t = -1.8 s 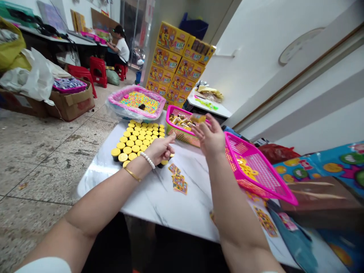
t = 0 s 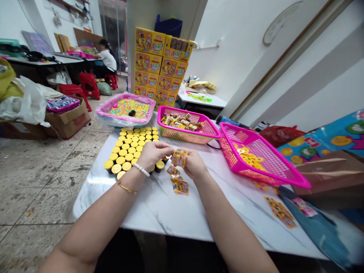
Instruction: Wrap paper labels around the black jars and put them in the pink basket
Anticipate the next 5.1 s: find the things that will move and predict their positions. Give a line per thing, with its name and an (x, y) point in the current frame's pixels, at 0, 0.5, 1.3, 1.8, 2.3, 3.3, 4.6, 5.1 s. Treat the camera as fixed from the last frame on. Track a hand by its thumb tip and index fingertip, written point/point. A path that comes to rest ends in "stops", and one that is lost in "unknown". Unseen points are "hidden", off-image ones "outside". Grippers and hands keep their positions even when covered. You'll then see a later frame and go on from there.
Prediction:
black jar with yellow lid: (166, 158) (166, 158) (166, 158) (166, 158) (166, 158) (166, 158) (170, 158) (182, 143)
yellow printed label: (179, 158) (151, 193) (151, 193) (151, 193) (155, 190) (177, 150) (167, 145) (165, 144)
left hand: (177, 151)/(173, 152) (170, 139)/(167, 145) (169, 141)/(167, 148) (169, 138)/(167, 148) (169, 138)/(168, 148) (172, 140)/(168, 146) (169, 143)/(165, 144) (169, 140)/(164, 144)
right hand: (173, 152)/(174, 156) (167, 173)/(167, 172) (153, 193)/(154, 186) (164, 177)/(167, 178) (158, 184)/(160, 190) (182, 145)/(179, 156) (170, 158)/(171, 152) (188, 142)/(185, 141)

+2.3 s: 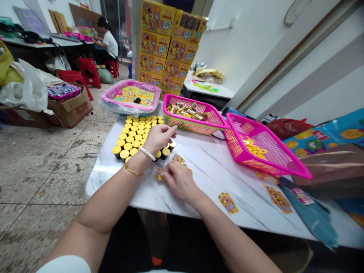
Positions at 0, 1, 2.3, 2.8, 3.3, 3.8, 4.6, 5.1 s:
black jar with yellow lid: (171, 146) (171, 146) (176, 145) (190, 130) (187, 131) (186, 132) (191, 131) (188, 136)
yellow printed label: (160, 175) (183, 138) (174, 132) (172, 131) (174, 132) (173, 133) (176, 133) (177, 135)
right hand: (164, 169)/(167, 174) (190, 131)/(186, 143) (176, 146)/(177, 140) (196, 129)/(192, 129) (190, 134)/(191, 127) (191, 132)/(190, 130) (196, 131)/(196, 128) (189, 135)/(192, 132)

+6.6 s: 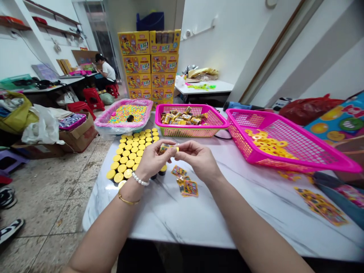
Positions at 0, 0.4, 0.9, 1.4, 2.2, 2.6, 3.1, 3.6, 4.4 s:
black jar with yellow lid: (171, 150) (169, 149) (170, 150) (172, 153) (169, 155) (172, 153) (172, 153) (170, 157) (189, 115)
yellow printed label: (166, 149) (165, 147) (168, 149) (171, 152) (166, 153) (171, 151) (170, 152) (170, 157) (189, 115)
left hand: (177, 146)/(174, 147) (177, 146)/(173, 150) (177, 146)/(171, 149) (169, 139)/(168, 156) (173, 142)/(169, 160) (174, 144)/(173, 157) (173, 142)/(173, 157) (171, 141)/(168, 159) (179, 149)/(174, 157)
right hand: (173, 155)/(176, 150) (172, 153)/(175, 151) (173, 151)/(174, 152) (176, 155)/(171, 147) (175, 156)/(176, 153) (174, 155)/(176, 153) (173, 156)/(171, 150) (174, 159)/(174, 154) (190, 119)/(189, 104)

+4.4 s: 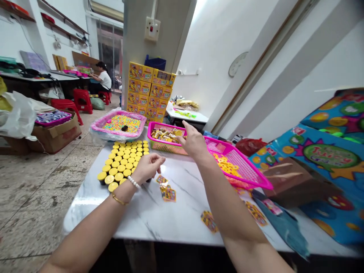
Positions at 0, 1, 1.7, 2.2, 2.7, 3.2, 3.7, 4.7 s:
yellow printed label: hidden (153, 217) (137, 239) outside (96, 244) (60, 256) outside (55, 231)
left hand: (169, 158)/(163, 164) (156, 221)/(150, 225) (126, 257)/(129, 258) outside (73, 257)/(72, 248) outside/(33, 267) outside (48, 233)/(56, 229)
right hand: (178, 137)/(179, 126) (157, 223)/(158, 218) (142, 229)/(144, 245) outside (97, 246)/(98, 247) (61, 257)/(64, 261) outside (111, 194)/(111, 186)

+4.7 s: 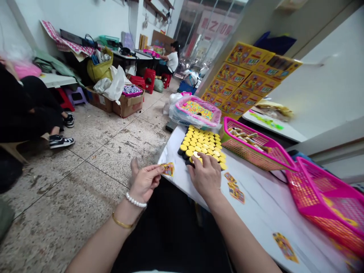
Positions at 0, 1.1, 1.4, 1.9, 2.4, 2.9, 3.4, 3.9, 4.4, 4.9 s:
black jar with yellow lid: (195, 160) (216, 161) (214, 163) (214, 167) (215, 166) (272, 162) (256, 165) (252, 165) (252, 168) (255, 170)
yellow printed label: (167, 169) (198, 165) (196, 162) (199, 166) (205, 163) (264, 159) (254, 163) (251, 164) (251, 167) (254, 169)
left hand: (168, 168)/(164, 168) (197, 164)/(192, 165) (194, 161)/(189, 162) (199, 161)/(190, 166) (202, 161)/(192, 162) (285, 158)/(262, 156) (267, 168)/(254, 164) (265, 171)/(257, 168) (264, 162)/(243, 166) (267, 159)/(249, 169)
right hand: (191, 164)/(192, 158) (222, 165)/(216, 162) (217, 165)/(214, 163) (215, 171)/(220, 168) (215, 169)/(219, 164) (266, 168)/(277, 162) (258, 172)/(267, 167) (261, 168)/(251, 173) (248, 171)/(253, 169) (261, 174)/(260, 173)

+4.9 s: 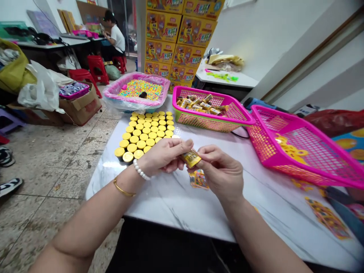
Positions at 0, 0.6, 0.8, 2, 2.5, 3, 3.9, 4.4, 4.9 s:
black jar with yellow lid: (192, 159) (192, 156) (221, 107) hidden hidden hidden hidden hidden hidden
yellow printed label: (191, 158) (190, 156) (221, 107) hidden hidden hidden hidden hidden hidden
yellow printed label: hidden hidden hidden (170, 201) (169, 228) (152, 272) (137, 251) (144, 248) (138, 243)
left hand: (199, 140)/(189, 157) (196, 139)/(188, 151) (193, 136)/(185, 146) (175, 208)/(169, 206) (167, 208)/(166, 206) (152, 230)/(153, 239) (136, 247)/(131, 255) (121, 262)/(127, 259) (118, 257)/(123, 253)
right hand: (197, 163)/(199, 160) (187, 158)/(189, 147) (212, 111)/(216, 101) (176, 206)/(177, 207) (166, 217)/(162, 202) (173, 255)/(168, 253) (134, 263)/(143, 265) (149, 239)/(155, 261) (144, 237)/(152, 259)

